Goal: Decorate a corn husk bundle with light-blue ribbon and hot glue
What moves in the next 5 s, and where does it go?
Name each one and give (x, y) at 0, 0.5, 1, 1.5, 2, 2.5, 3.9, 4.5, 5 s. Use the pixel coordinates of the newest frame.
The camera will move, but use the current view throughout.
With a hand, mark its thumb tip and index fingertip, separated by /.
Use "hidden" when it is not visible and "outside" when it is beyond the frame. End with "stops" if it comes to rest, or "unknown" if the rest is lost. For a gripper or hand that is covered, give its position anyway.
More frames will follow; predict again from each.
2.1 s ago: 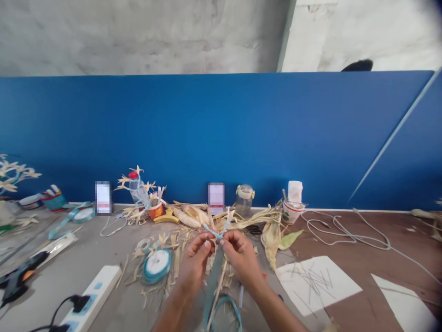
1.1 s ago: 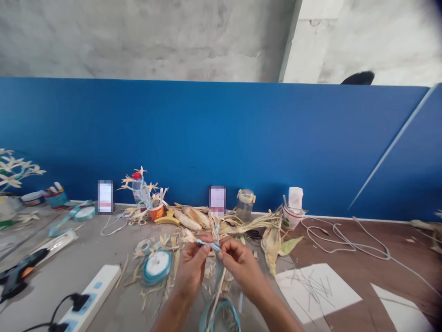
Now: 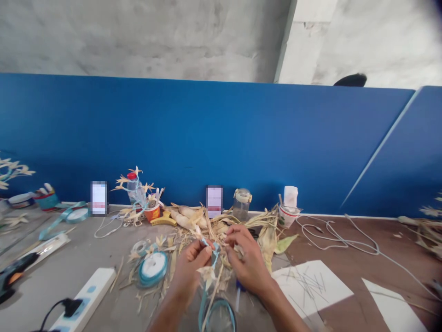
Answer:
corn husk flower sprig: (211, 251) (209, 253) (205, 252) (198, 244) (211, 255) (207, 259) (214, 254) (219, 258) (210, 246)
light-blue ribbon strip: (205, 297) (213, 288) (225, 274) (262, 243) (221, 278) (256, 306) (244, 296) (262, 298) (222, 271)
left hand: (214, 247)/(213, 249) (218, 252)/(216, 254) (213, 248)/(212, 252) (202, 241)/(204, 240) (215, 255)/(216, 257) (213, 252)/(212, 253) (216, 256)/(218, 258) (221, 263)/(220, 270) (214, 248)/(211, 252)
right hand: (230, 246)/(225, 245) (224, 258)/(217, 252) (235, 242)/(235, 239) (278, 226)/(276, 222) (216, 257)/(216, 266) (223, 254)/(226, 260) (229, 256)/(234, 262) (241, 256)/(244, 260) (235, 308)/(224, 310)

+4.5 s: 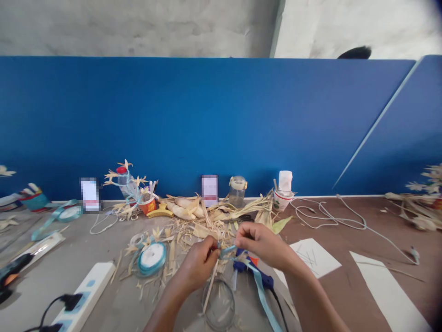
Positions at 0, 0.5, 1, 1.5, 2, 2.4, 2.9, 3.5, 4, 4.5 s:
corn husk flower sprig: (215, 245) (205, 234) (205, 234) (205, 233) (207, 230) (221, 223) (234, 219) (212, 233) (199, 234) (202, 230)
light-blue ribbon strip: (257, 279) (218, 257) (215, 250) (211, 261) (212, 271) (215, 279) (224, 276) (218, 279) (217, 278) (223, 288)
left hand: (217, 249)/(216, 256) (209, 236)/(207, 240) (211, 235)/(208, 241) (208, 230)/(205, 236) unknown
right hand: (236, 242)/(239, 245) (231, 291)/(221, 293) (216, 278)/(213, 279) (218, 285)/(219, 281) (207, 236)/(206, 238) (220, 226)/(222, 230) (234, 222)/(235, 228) (214, 240)/(214, 248) (212, 241)/(208, 244) (215, 237)/(213, 244)

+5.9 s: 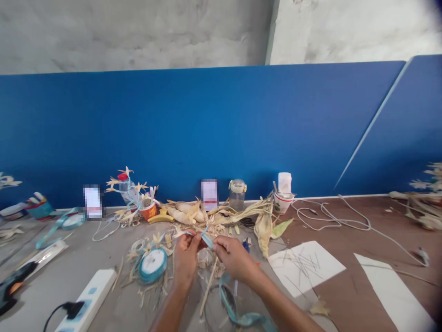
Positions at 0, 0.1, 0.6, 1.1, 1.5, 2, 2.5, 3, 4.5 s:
corn husk flower sprig: (201, 233) (200, 234) (203, 235) (209, 236) stops
light-blue ribbon strip: (227, 300) (226, 301) (217, 290) stops
left hand: (201, 233)/(196, 234) (199, 232)/(195, 234) (203, 234)/(198, 235) (210, 239)/(206, 240) (211, 239)/(206, 240) (211, 240)/(208, 243) (209, 237)/(205, 239) (212, 240)/(208, 241) (214, 241)/(207, 242)
right hand: (215, 247)/(218, 257) (214, 248)/(218, 258) (213, 244)/(213, 247) (214, 238)/(214, 239) (215, 236)/(214, 235) (215, 235)/(221, 241) (216, 233)/(218, 237) (217, 231)/(223, 238) (218, 232)/(219, 239)

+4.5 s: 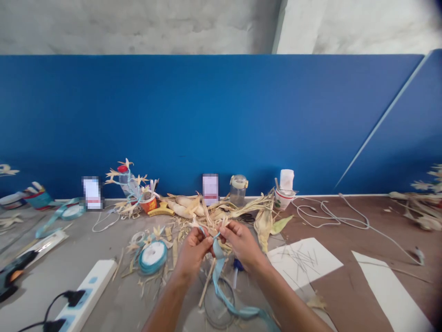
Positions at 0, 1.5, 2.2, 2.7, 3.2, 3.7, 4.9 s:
corn husk flower sprig: (211, 233) (211, 235) (210, 236) (212, 239) (204, 232) (202, 232) (201, 233)
light-blue ribbon strip: (218, 286) (218, 287) (218, 289) (217, 291) (219, 289) (222, 290) (228, 291)
left hand: (214, 236)/(208, 237) (219, 241)/(217, 245) (218, 241)/(216, 244) (219, 244)/(217, 248) (209, 232)/(208, 233) (206, 232)/(205, 232) (207, 232)/(203, 232)
right hand: (219, 227)/(219, 234) (221, 235)/(214, 233) (218, 229)/(221, 239) (219, 233)/(217, 238) (212, 237)/(215, 243) (211, 240)/(213, 247) (214, 244)/(218, 247)

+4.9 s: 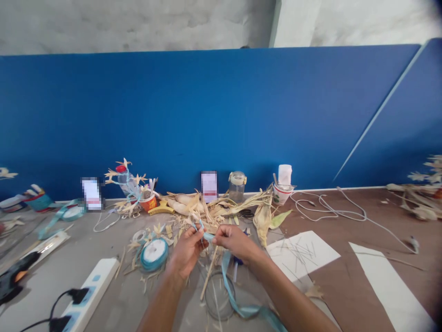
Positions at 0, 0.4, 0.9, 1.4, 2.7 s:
right hand: (214, 240)/(218, 243) (214, 244)/(218, 246) (213, 244)/(216, 248) (209, 241)/(214, 246) (248, 256)/(249, 243)

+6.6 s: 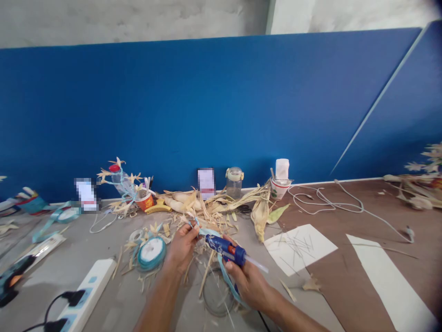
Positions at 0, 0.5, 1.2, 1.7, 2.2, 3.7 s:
corn husk flower sprig: (195, 224) (195, 225) (197, 226) (197, 226) (199, 227) (199, 240)
blue hot glue gun: (228, 251) (233, 247) (237, 246) (242, 246) stops
right hand: (226, 262)/(220, 241) (231, 256)/(228, 233) (240, 245)/(237, 234) (207, 234)/(204, 237) (205, 235)/(203, 240) (204, 248)/(209, 245)

